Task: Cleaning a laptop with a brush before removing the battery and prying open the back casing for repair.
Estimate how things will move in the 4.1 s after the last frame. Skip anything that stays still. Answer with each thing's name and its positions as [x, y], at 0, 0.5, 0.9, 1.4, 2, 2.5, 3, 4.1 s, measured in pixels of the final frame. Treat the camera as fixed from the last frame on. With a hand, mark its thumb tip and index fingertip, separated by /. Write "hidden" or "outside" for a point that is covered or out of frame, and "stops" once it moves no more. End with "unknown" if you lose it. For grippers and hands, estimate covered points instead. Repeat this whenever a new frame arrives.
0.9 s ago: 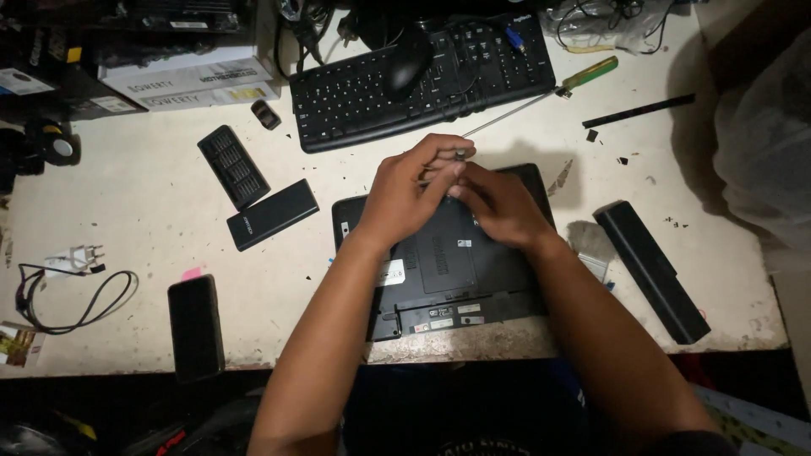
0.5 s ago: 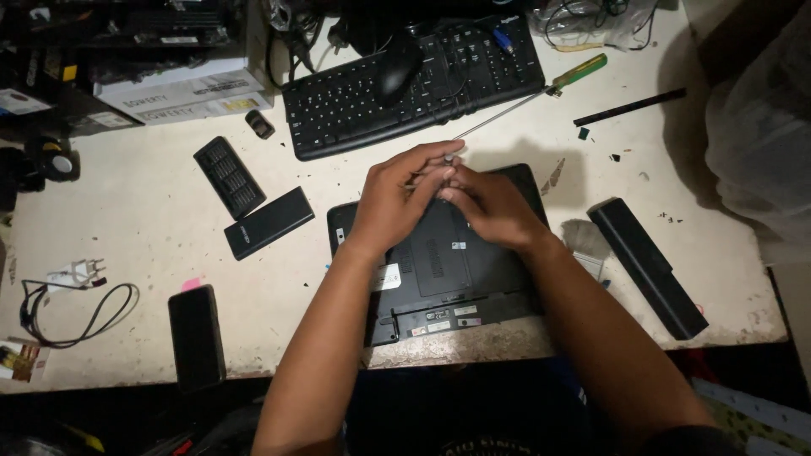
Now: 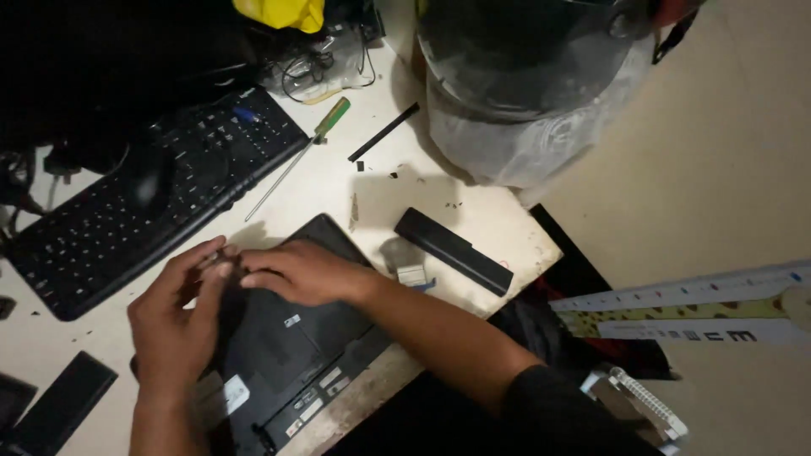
silver precision screwdriver: [228, 261] [226, 263] [224, 261] [237, 269] [261, 281] [285, 232] [293, 252] [298, 242]
black laptop access panel cover: [264, 345] [264, 345] [264, 345] [264, 345] [264, 345] [264, 345] [264, 345] [234, 343]
left hand: [221, 269]/[218, 240] [246, 268]/[228, 255] [225, 268]/[223, 236] [248, 268]/[240, 254] [241, 313]/[189, 267] [267, 355]/[190, 311] [268, 352]/[194, 310] [291, 398]/[182, 310]
right hand: [247, 283]/[252, 281] [236, 286]/[233, 276] [244, 277]/[237, 278] [246, 285]/[253, 287] [240, 292]/[252, 290] [268, 260]/[272, 244] [274, 274]/[279, 267] [274, 255]/[282, 243]

